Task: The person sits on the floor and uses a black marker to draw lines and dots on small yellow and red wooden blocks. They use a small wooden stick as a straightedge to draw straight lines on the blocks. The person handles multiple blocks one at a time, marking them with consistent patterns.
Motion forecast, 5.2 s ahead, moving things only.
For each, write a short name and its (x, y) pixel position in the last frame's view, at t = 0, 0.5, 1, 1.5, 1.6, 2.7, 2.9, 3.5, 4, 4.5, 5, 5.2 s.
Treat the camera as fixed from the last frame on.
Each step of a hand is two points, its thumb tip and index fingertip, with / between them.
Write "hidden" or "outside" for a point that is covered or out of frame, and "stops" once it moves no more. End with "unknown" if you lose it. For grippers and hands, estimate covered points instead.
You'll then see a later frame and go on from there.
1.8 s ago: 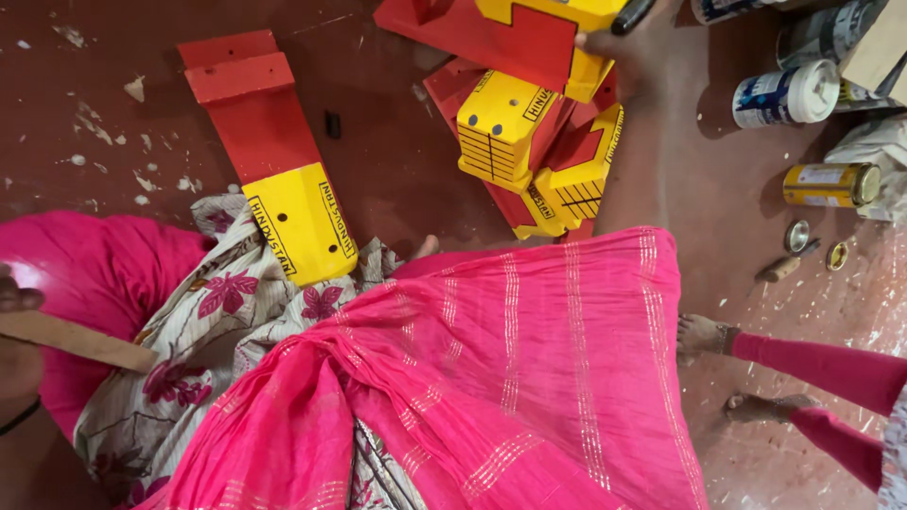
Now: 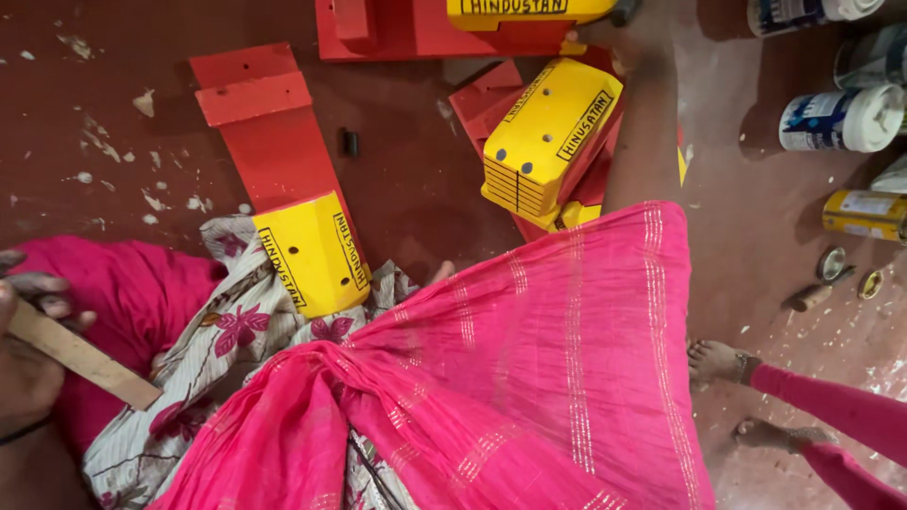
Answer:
black permanent marker: hidden (635, 53) (624, 360) (335, 444) (287, 437) (361, 208) (349, 194) (319, 206) (317, 231) (287, 224) (242, 248) (270, 222)
flat wooden stick: (78, 354) (71, 354) (84, 399) (123, 443) (206, 419) (346, 161) (338, 165) (316, 182) (311, 187) (276, 135) stops
yellow and red wooden toy truck: hidden hidden hidden hidden hidden outside outside outside outside (23, 210) (99, 170) (114, 161)
left hand: (1, 262)/(21, 235) outside outside outside/(28, 478) (45, 482)/(111, 436) outside unknown

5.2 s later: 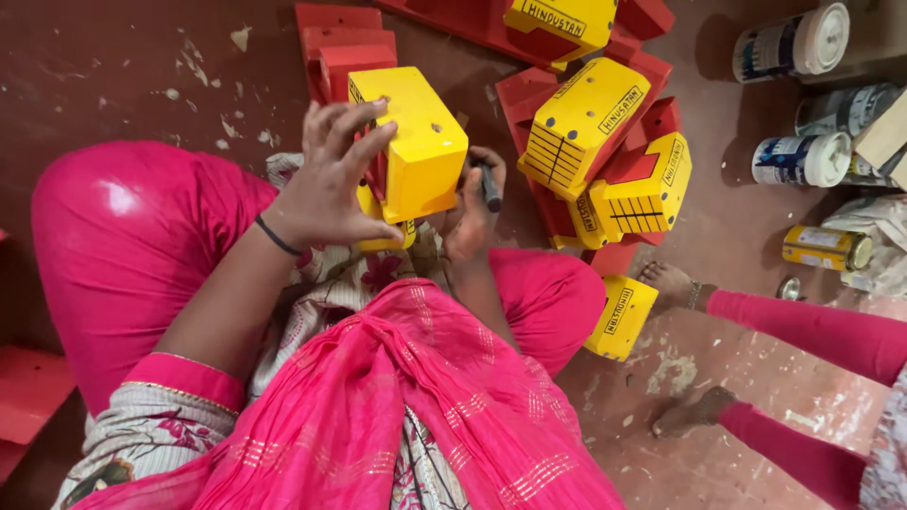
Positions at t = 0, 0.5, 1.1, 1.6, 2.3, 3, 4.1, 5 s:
black permanent marker: (488, 186) (471, 173) (486, 184) (456, 227) (435, 232) (431, 209) (543, 117) (590, 179)
yellow and red wooden toy truck: (400, 135) (391, 119) (395, 117) (388, 114) (388, 114) (388, 114) (402, 91) (398, 105)
left hand: (409, 238)/(397, 123) (412, 221)/(395, 100) (406, 197)/(374, 49) (418, 215)/(356, 90) (358, 182)/(339, 147) (335, 137)/(320, 120) (432, 148)/outside (466, 221)/(360, 61)
right hand: (476, 155)/(475, 132) (458, 139)/(467, 113) (476, 135)/(489, 99) (445, 169)/(474, 153) (429, 179)/(457, 171) (416, 166)/(448, 152) (548, 96)/(544, 62) (522, 172)/(530, 152)

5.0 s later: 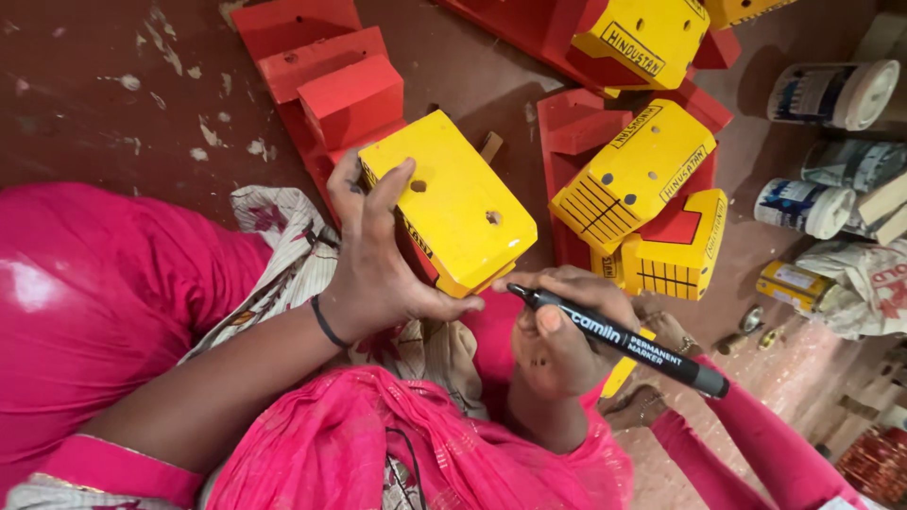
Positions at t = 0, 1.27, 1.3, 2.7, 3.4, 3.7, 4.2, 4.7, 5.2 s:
yellow and red wooden toy truck: (422, 181) (445, 186) (445, 186) (451, 183) (455, 182) (455, 184) (451, 183) stops
left hand: (477, 308)/(398, 165) (510, 315)/(370, 158) (510, 314)/(371, 158) (512, 311)/(374, 153) (515, 307)/(377, 151) (515, 307)/(377, 155) (513, 309)/(374, 153) stops
right hand: (552, 313)/(560, 285) (564, 298)/(580, 275) (562, 299)/(578, 277) (561, 302)/(570, 280) (580, 298)/(587, 277) (574, 307)/(585, 286) (571, 305)/(574, 288) (569, 297)/(577, 277) (568, 295)/(577, 275)

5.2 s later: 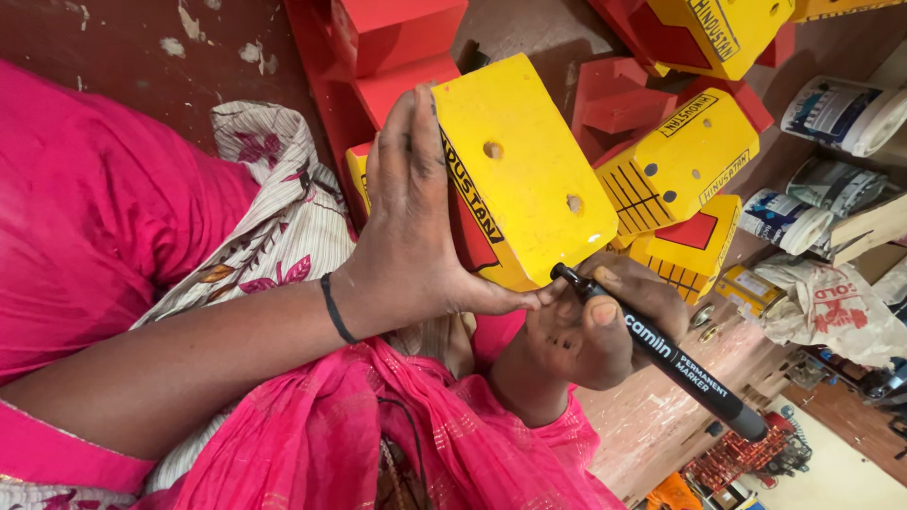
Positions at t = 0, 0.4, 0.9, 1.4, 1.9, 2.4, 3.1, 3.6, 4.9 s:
black permanent marker: (663, 351) (660, 352) (652, 356) (658, 352) (678, 347) (678, 341) (691, 336) (687, 337) (677, 343)
left hand: (533, 302)/(413, 100) (527, 307)/(409, 101) (526, 307)/(406, 102) (523, 310)/(404, 104) (517, 307)/(401, 103) stops
right hand: (615, 306)/(623, 283) (611, 310)/(619, 287) (604, 310)/(614, 288) (604, 309)/(613, 287) (644, 304)/(655, 282) (631, 300)/(641, 285) (657, 288)/(660, 276) (651, 291)/(651, 275) (646, 302)/(643, 278)

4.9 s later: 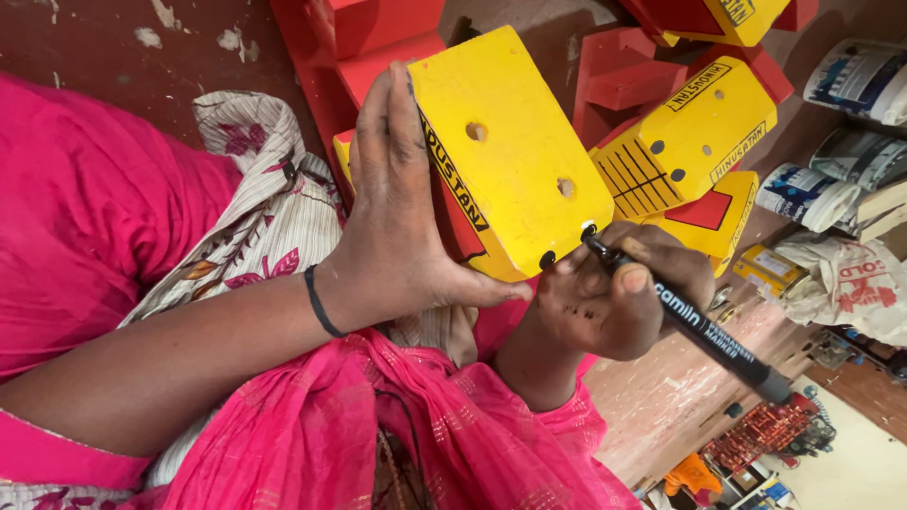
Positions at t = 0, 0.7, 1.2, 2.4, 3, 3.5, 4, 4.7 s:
black permanent marker: (687, 317) (687, 319) (688, 312) (679, 322) hidden hidden (475, 300) (479, 264)
flat wooden stick: hidden hidden hidden hidden hidden (547, 85) (505, 251) (398, 201)
yellow and red wooden toy truck: (475, 129) (476, 132) (475, 134) (472, 135) (478, 150) (463, 164) (460, 224) (460, 224)
left hand: (516, 291)/(387, 78) (517, 294)/(390, 81) (516, 295)/(390, 86) (512, 294)/(386, 85) (470, 274)/(392, 30) (439, 217)/(432, 22) (431, 262)/(425, 216) (396, 207)/(385, 178)
right hand: (653, 274)/(651, 250) (656, 271)/(651, 249) (659, 271)/(654, 250) (657, 276)/(643, 254) (522, 118)/(528, 114) (507, 77)/(534, 70) (473, 251)/(531, 260) (474, 242)/(506, 193)

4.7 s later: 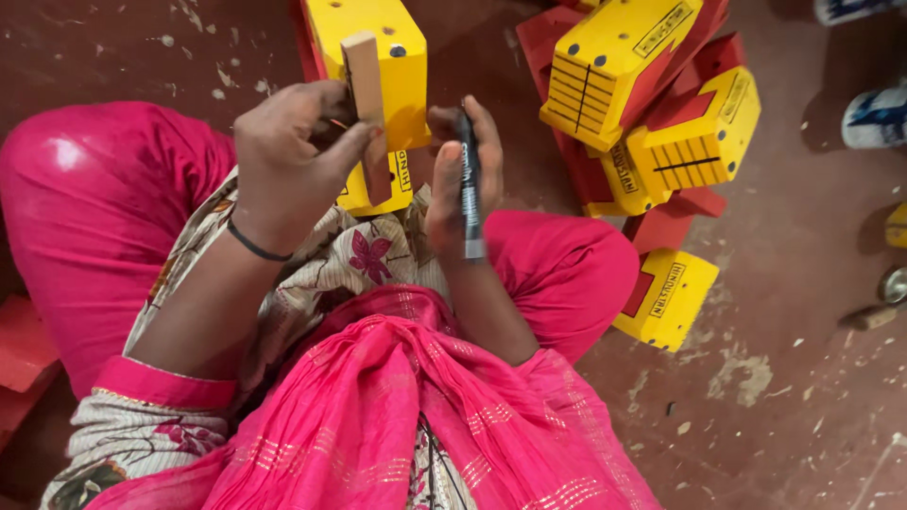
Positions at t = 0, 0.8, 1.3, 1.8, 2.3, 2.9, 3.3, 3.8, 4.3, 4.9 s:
black permanent marker: (469, 184) (446, 138) (436, 127) (466, 127) (464, 134) (442, 122) (441, 118) (449, 131) (455, 145) (452, 164)
flat wooden stick: (368, 119) (329, 107) (335, 103) (340, 105) (349, 99) (348, 102) (351, 99) (356, 103) (354, 103) (344, 110)
yellow and red wooden toy truck: (371, 60) (369, 64) (360, 61) (358, 65) (344, 47) (345, 50) (348, 48) (353, 53) (352, 57) (341, 68)
left hand: (370, 128)/(349, 95) (354, 132)/(331, 49) (362, 142)/(333, 45) (361, 150)/(333, 50) (372, 152)/(346, 39) (363, 155)/(343, 40) (362, 154)/(347, 39) (354, 157)/(349, 45) (358, 162)/(346, 48) (347, 152)/(329, 53)
right hand: (449, 152)/(473, 113) (412, 121)/(416, 93) (398, 110)/(407, 84) (437, 109)/(450, 87) (454, 121)/(459, 96) (421, 120)/(433, 90) (417, 115)/(430, 83) (419, 124)/(433, 101) (421, 134)/(438, 118) (412, 153)/(432, 140)

